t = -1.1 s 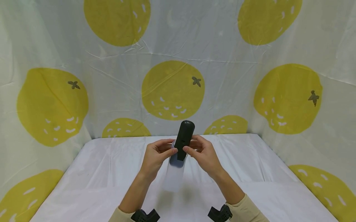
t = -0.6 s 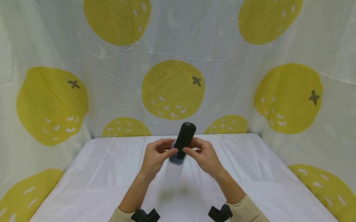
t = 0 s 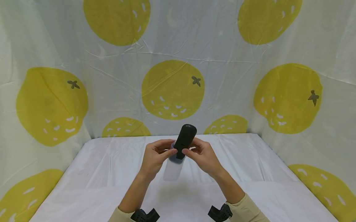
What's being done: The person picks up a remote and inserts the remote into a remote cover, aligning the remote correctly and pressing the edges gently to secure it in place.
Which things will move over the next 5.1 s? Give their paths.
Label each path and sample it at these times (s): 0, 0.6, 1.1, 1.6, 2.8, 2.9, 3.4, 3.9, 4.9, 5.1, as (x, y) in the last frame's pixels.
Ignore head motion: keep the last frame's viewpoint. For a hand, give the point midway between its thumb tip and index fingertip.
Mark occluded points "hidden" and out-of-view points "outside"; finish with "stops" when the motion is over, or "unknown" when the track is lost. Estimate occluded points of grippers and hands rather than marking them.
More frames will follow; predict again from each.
black remote control: (182, 143) (182, 146) (181, 150) (182, 152) (178, 155) (178, 154) (176, 152) (174, 148) (175, 143) (175, 143)
translucent remote cover: (175, 162) (175, 155) (176, 147) (178, 145) (180, 140) (179, 137) (177, 133) (174, 129) (176, 125) (176, 125)
left hand: (179, 147) (179, 148) (180, 147) (180, 147) (178, 149) (178, 149) (176, 146) (174, 144) (176, 141) (176, 142)
right hand: (186, 148) (184, 151) (184, 152) (186, 152) (185, 154) (185, 153) (184, 150) (186, 147) (178, 154) (179, 154)

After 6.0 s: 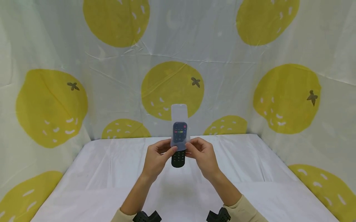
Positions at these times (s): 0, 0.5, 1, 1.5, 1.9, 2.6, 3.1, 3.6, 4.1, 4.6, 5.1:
black remote control: (179, 145) (183, 141) (183, 140) (179, 135) (177, 139) (174, 141) (175, 141) (180, 136) stops
left hand: (180, 145) (186, 157) (186, 156) (182, 152) (170, 143) (173, 142) (174, 143) (179, 154) (182, 153) stops
right hand: (189, 145) (194, 142) (193, 144) (186, 147) (183, 149) (180, 152) (181, 151) (184, 147) (192, 140) (193, 143) (192, 146)

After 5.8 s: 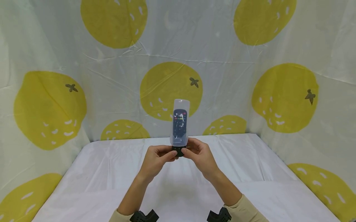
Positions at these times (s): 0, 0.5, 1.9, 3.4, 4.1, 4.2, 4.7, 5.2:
black remote control: (179, 133) (175, 136) (173, 139) (177, 134) (175, 131) (176, 131) (173, 134) (173, 134)
translucent remote cover: (180, 123) (176, 126) (173, 131) (178, 128) (176, 126) (176, 126) (174, 129) (173, 129)
left hand: (180, 152) (169, 139) (174, 144) (178, 152) (177, 150) (176, 148) (172, 141) (175, 143)
right hand: (185, 146) (181, 149) (182, 149) (186, 149) (181, 149) (181, 149) (178, 151) (181, 149)

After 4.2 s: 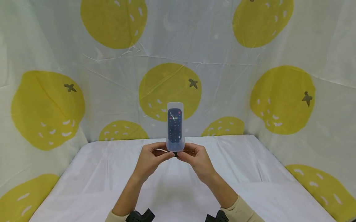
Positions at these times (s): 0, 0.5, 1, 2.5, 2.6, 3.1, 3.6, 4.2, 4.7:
left hand: (176, 149) (171, 141) (174, 144) (177, 146) (177, 146) (177, 146) (177, 148) (175, 145) (174, 144)
right hand: (180, 150) (178, 152) (180, 150) (186, 148) (187, 148) (186, 150) (187, 150) (187, 150) (186, 143)

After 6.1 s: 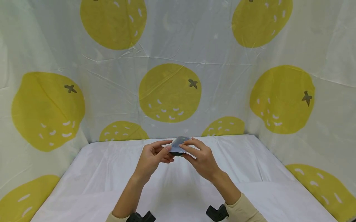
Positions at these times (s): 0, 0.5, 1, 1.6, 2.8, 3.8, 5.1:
black remote control: (180, 146) (178, 149) (177, 156) (177, 161) stops
translucent remote cover: (180, 145) (178, 148) (177, 158) (177, 162) stops

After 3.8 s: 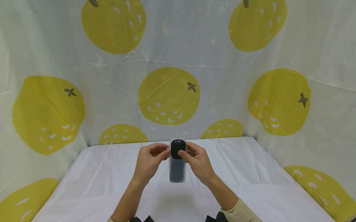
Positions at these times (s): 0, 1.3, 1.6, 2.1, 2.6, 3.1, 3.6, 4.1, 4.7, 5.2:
right hand: (180, 150) (181, 149) (181, 149) (186, 149) (187, 151) (189, 148) (185, 147) (182, 152) stops

